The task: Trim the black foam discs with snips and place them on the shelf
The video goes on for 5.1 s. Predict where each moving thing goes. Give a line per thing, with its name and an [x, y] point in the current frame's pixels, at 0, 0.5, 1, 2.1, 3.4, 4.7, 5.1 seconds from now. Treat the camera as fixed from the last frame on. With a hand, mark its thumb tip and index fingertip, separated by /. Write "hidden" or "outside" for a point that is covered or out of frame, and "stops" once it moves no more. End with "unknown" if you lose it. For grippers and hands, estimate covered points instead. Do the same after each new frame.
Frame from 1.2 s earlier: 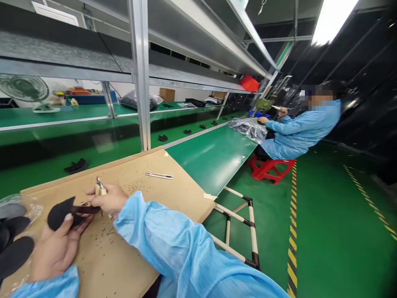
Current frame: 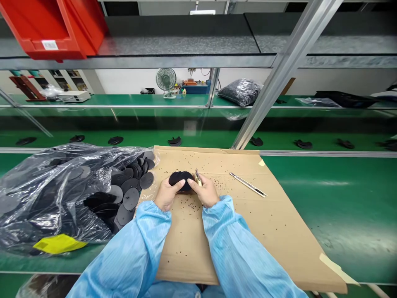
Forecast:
metal snips with cream handles: [198, 178] [198, 181] [196, 182] [202, 181] hidden [181, 187] [185, 185]
curved black piece: [177, 180] [179, 181] [179, 180] [174, 172] [147, 139] stops
curved black piece: [175, 141] [175, 141] [175, 141] [175, 141] [178, 154] [164, 182] [163, 180]
left hand: [185, 181]/[184, 175] [186, 183]/[185, 178] [185, 181]/[183, 176] [178, 170]/[173, 165] [179, 152]/[178, 147] [165, 174]/[164, 174] [169, 180]/[163, 176]

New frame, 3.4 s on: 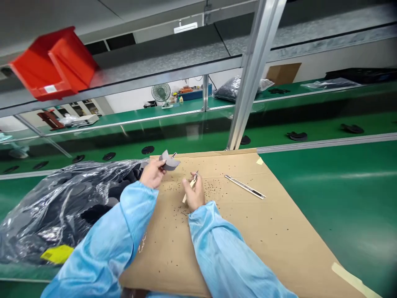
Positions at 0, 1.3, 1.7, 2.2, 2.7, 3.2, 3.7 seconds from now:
curved black piece: [169, 161] [146, 193] [148, 191] [152, 190] [152, 196] [153, 196] [154, 199]
left hand: [167, 159]/[167, 155] [154, 183]/[155, 182] [158, 188]/[155, 184] [157, 183]/[156, 183] [159, 185]/[160, 184] [160, 184]/[161, 185] [161, 186]/[162, 187]

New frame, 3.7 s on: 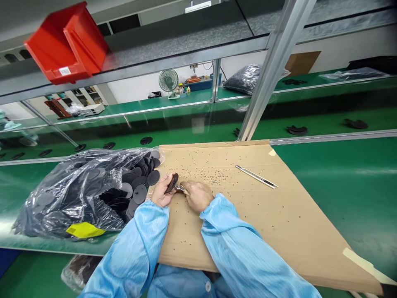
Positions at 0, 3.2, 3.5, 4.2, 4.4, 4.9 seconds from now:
metal snips with cream handles: [181, 189] [147, 180] [186, 159] [202, 180] stops
curved black piece: [172, 184] hidden [181, 179] [181, 181] [183, 181] [185, 180]
black foam disc: hidden hidden [174, 160] [191, 183] stops
right hand: [190, 193]/[181, 188] [146, 189]/[151, 179] [170, 160]/[180, 160] [192, 180]/[192, 180] stops

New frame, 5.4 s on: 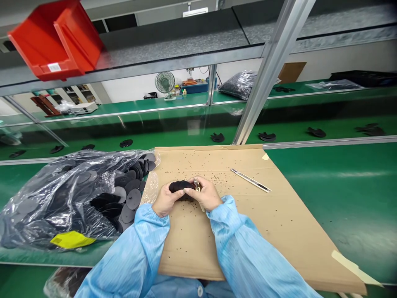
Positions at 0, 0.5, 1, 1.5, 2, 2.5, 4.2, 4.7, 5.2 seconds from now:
metal snips with cream handles: [197, 185] [197, 186] [192, 192] [188, 195] [187, 196] [186, 194] hidden [201, 181] [201, 182]
curved black piece: [179, 187] [178, 185] [179, 186] [177, 189] [177, 189] [178, 188] hidden [162, 144] [162, 144]
curved black piece: [217, 137] [217, 137] [217, 137] [217, 137] [217, 137] [217, 137] hidden [199, 190] [192, 188]
black foam disc: [185, 192] [184, 192] [178, 191] [176, 193] [175, 193] [176, 192] hidden hidden hidden
left hand: [185, 191]/[185, 185] [182, 187]/[181, 180] [178, 182]/[183, 182] stops
right hand: [186, 189]/[188, 184] [185, 187]/[188, 184] [185, 190]/[182, 189] [183, 193]/[178, 190] stops

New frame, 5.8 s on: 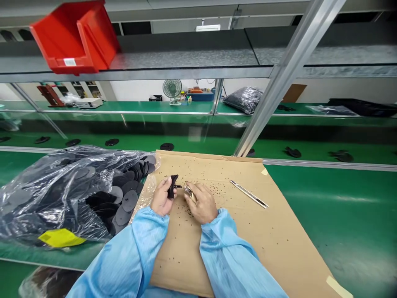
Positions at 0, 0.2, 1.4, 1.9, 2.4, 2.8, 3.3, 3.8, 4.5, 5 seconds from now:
metal snips with cream handles: [189, 192] [187, 192] [188, 192] [192, 191] [189, 194] [183, 197] [183, 198] [188, 194] [202, 189] [122, 195]
curved black piece: [172, 185] [172, 185] [172, 185] [170, 181] [175, 184] [173, 189] [174, 192] [173, 189] [182, 184] [176, 181]
left hand: [173, 177]/[171, 179] [173, 177]/[171, 179] [172, 177]/[170, 177] [175, 181]/[170, 176] [175, 179]/[174, 178] [176, 180]/[177, 179] [177, 180]/[177, 181] [176, 181]/[178, 181] [184, 183]/[181, 178] [142, 182]/[146, 179]
right hand: [187, 193]/[186, 183] [186, 194]/[185, 184] [189, 195]/[186, 186] [187, 194]/[185, 185] [186, 197]/[183, 188] [183, 202]/[179, 191] [188, 202]/[180, 194] [186, 197]/[182, 188] [191, 184]/[193, 181] [128, 198]/[124, 197]

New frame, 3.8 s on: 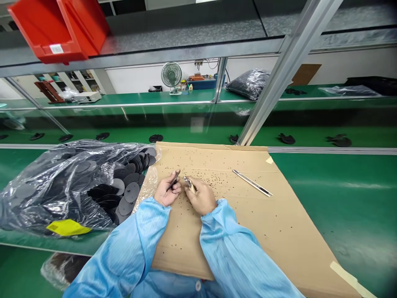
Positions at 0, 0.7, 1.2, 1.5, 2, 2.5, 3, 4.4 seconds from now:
metal snips with cream handles: [189, 185] [203, 179] [124, 187] [129, 178] [196, 180] [203, 176] [203, 174] [197, 182]
curved black piece: [174, 180] [184, 175] [181, 171] [184, 173] [188, 175] [180, 176] [181, 177] [183, 177]
black foam disc: hidden hidden hidden hidden [180, 176] [190, 176] [190, 179] [182, 181]
left hand: [177, 172]/[179, 172] [185, 174]/[182, 169] [143, 174]/[147, 171] unknown
right hand: [187, 188]/[183, 179] [191, 175]/[194, 172] [130, 190]/[126, 189] [132, 180]/[124, 178] [193, 178]/[190, 171] [194, 175]/[195, 172] [191, 177]/[194, 174] [189, 181]/[187, 178]

